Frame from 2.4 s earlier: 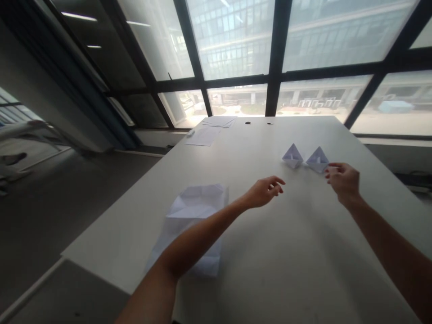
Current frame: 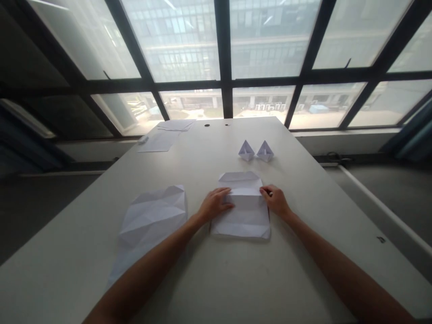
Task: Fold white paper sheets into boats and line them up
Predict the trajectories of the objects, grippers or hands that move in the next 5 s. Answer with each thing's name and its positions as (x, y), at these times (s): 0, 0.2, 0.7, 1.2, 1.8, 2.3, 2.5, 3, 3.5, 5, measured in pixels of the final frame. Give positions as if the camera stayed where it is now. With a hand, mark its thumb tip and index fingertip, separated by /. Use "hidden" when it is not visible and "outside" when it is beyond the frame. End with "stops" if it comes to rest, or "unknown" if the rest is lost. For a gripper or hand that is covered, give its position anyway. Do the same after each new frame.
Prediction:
white paper sheet folded into a boat: (242, 206) (239, 204) (243, 206) (244, 210) (244, 204) (246, 200) (244, 203) (240, 205) (236, 199) (243, 200)
left hand: (234, 206)/(233, 190) (228, 196)/(228, 194) (226, 189)/(226, 183) (238, 209)/(241, 193) (241, 199)/(242, 187) (240, 201)/(240, 187) (240, 198)/(241, 185) (240, 200)/(241, 188) (228, 188)/(231, 176) (238, 197)/(238, 190)
right hand: (261, 190)/(259, 190) (256, 199)/(258, 197) (260, 186)/(260, 184) (240, 204)/(235, 190) (246, 198)/(247, 186) (259, 190)/(257, 180) (252, 194)/(249, 189) (245, 202)/(239, 191) (248, 202)/(242, 190) (256, 197)/(254, 192)

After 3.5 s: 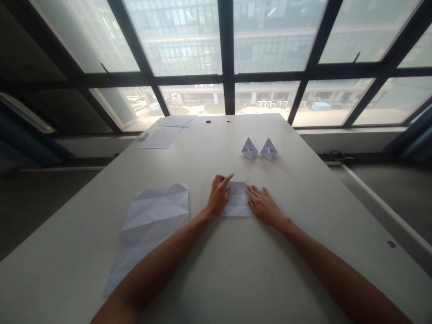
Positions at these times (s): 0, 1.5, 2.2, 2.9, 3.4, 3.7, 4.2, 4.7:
white paper sheet folded into a boat: (238, 200) (245, 200) (245, 200) (251, 191) (246, 188) stops
left hand: (230, 188)/(233, 175) (239, 197)/(240, 189) (237, 193)/(237, 191) (238, 193)/(242, 190) (234, 191)/(239, 184) (247, 203)/(248, 189) (246, 203)/(243, 186) (236, 195)/(236, 186)
right hand: (250, 201)/(244, 189) (259, 196)/(256, 191) (258, 194)/(256, 192) (262, 189)/(261, 191) (262, 191)/(259, 188) (261, 193)/(255, 192) (248, 200)/(250, 187) (259, 192)/(259, 185)

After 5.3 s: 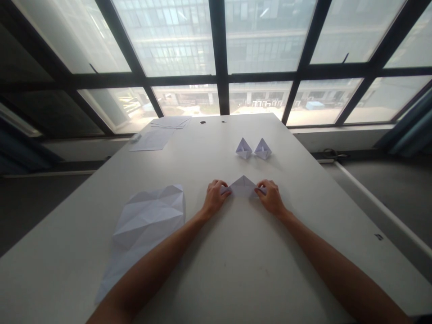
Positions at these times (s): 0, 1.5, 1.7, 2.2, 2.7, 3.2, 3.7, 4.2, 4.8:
left hand: (229, 191)/(227, 188) (231, 192)/(230, 194) (230, 191)/(230, 192) (230, 191)/(230, 191) (229, 188)/(230, 187) (227, 190)/(229, 190) (229, 189)/(231, 190) (227, 183)/(228, 185) (228, 182)/(229, 188)
right hand: (257, 189)/(257, 188) (258, 189)/(258, 190) (257, 190)/(258, 190) (259, 188)/(260, 188) (259, 187)/(260, 188) (259, 188)/(259, 189) (259, 188)/(260, 188) (260, 185)/(263, 187) (271, 177)/(263, 179)

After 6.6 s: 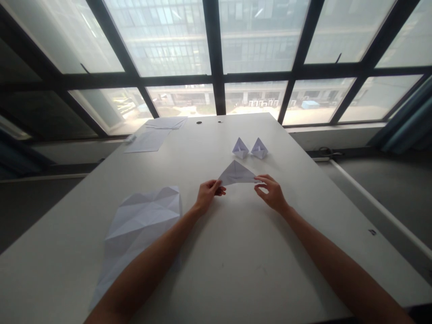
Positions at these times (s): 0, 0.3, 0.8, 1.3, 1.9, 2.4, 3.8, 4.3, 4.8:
white paper sheet folded into a boat: (237, 174) (241, 176) (240, 176) (241, 177) (241, 187) (240, 188) (242, 191) (241, 191) (241, 195)
left hand: (222, 180)/(223, 186) (225, 182)/(226, 189) (223, 182)/(225, 189) (224, 182)/(225, 187) (225, 192)/(227, 190) (234, 198)/(233, 187) (237, 198)/(235, 185) (240, 209)/(248, 203) (239, 207)/(242, 197)
right hand: (257, 187)/(255, 180) (263, 178)/(268, 173) (258, 181)/(257, 178) (262, 181)/(262, 188) (260, 189)/(262, 189) (248, 196)/(250, 190) (251, 191)/(247, 184) (253, 196)/(243, 196) (249, 203)/(243, 194)

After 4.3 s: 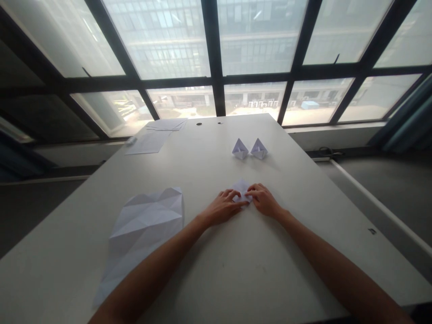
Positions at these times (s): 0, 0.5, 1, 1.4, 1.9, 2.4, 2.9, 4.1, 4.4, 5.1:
white paper sheet folded into a boat: (242, 192) (241, 195) (241, 200) (240, 200) (240, 202) (241, 197) (241, 199) (240, 193) (243, 191) (239, 197)
left hand: (240, 209)/(248, 204) (239, 207)/(242, 198) (234, 196)/(235, 186) (234, 197)/(234, 190) (235, 198)/(235, 189) (234, 195)/(234, 191) (231, 195)/(230, 189) (238, 202)/(238, 194) (236, 196)/(238, 191) (238, 194)/(236, 188)
right hand: (253, 196)/(243, 196) (249, 203)/(243, 195) (247, 194)/(244, 188) (247, 195)/(245, 190) (245, 200)/(243, 192) (246, 194)/(247, 194) (248, 194)/(247, 189) (247, 195)/(245, 193) (246, 194)/(245, 184) (244, 193)/(244, 192)

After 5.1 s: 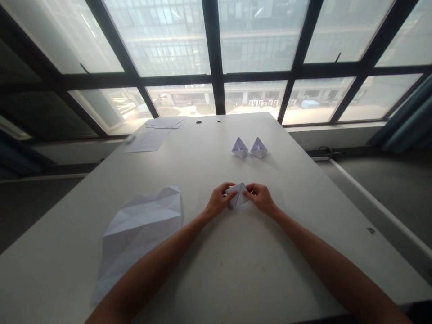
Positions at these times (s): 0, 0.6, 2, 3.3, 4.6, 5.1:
white paper sheet folded into a boat: (238, 195) (236, 174) (239, 201) (280, 154) (276, 149) (276, 149)
creased white paper sheet: (139, 230) (139, 230) (139, 230) (139, 230) (164, 235) (245, 216)
left hand: (238, 192)/(235, 187) (227, 183)/(228, 175) (236, 197)/(239, 198) (229, 184)/(231, 187) (171, 229)/(173, 210) (238, 197)/(237, 185)
right hand: (243, 192)/(243, 191) (249, 188)/(252, 190) (245, 197)/(244, 188) (282, 154)/(283, 155) (269, 167)/(269, 173) (245, 196)/(242, 187)

